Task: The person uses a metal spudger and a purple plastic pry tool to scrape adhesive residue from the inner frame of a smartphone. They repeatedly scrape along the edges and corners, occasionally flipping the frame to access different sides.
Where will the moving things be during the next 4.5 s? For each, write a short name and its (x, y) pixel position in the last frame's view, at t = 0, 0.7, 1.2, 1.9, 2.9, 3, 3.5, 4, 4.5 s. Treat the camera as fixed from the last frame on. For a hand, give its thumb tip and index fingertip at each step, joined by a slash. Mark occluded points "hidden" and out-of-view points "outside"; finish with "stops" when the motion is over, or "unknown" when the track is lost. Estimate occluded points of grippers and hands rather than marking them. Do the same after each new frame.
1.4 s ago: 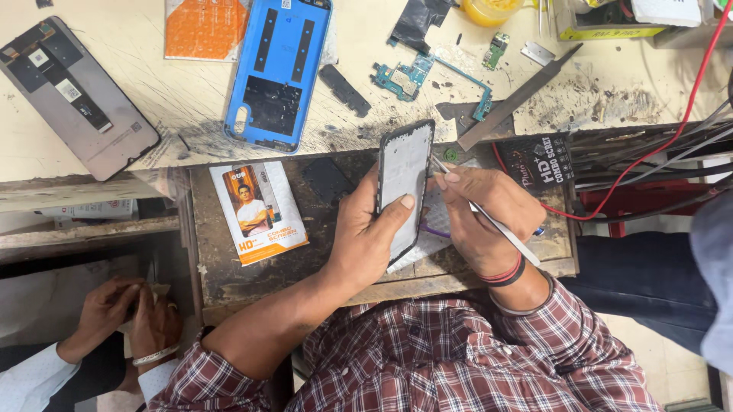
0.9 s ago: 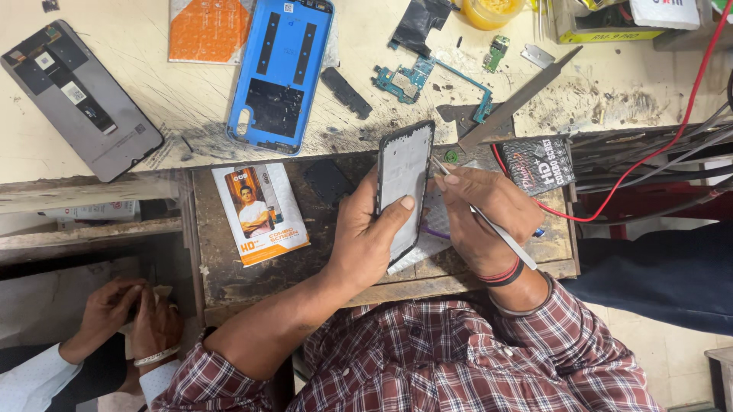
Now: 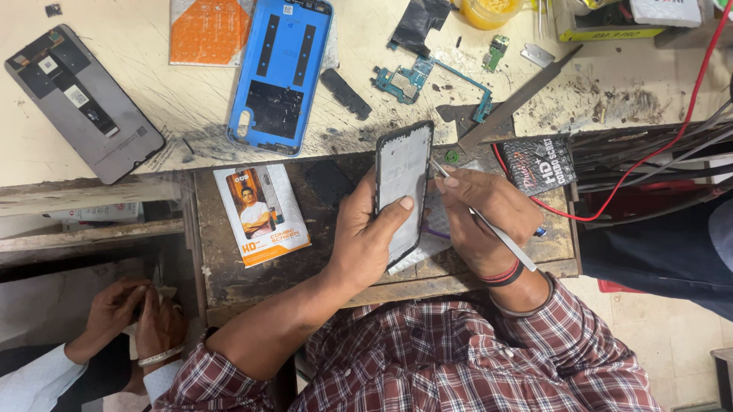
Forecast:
right hand: (439, 184)/(451, 182) (438, 188)/(451, 188) (442, 183)/(456, 182) (442, 186)/(456, 184) (446, 185)/(459, 183) (441, 190)/(456, 189) (443, 190)/(456, 190) (441, 189)/(457, 187) (444, 198)/(458, 198)

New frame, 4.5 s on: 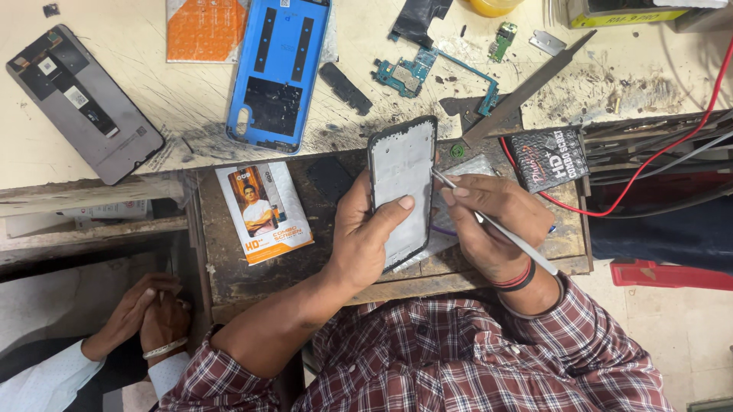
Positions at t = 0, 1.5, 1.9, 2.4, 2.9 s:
metal spudger: (495, 223) (480, 229) (488, 224) (485, 228) (489, 222)

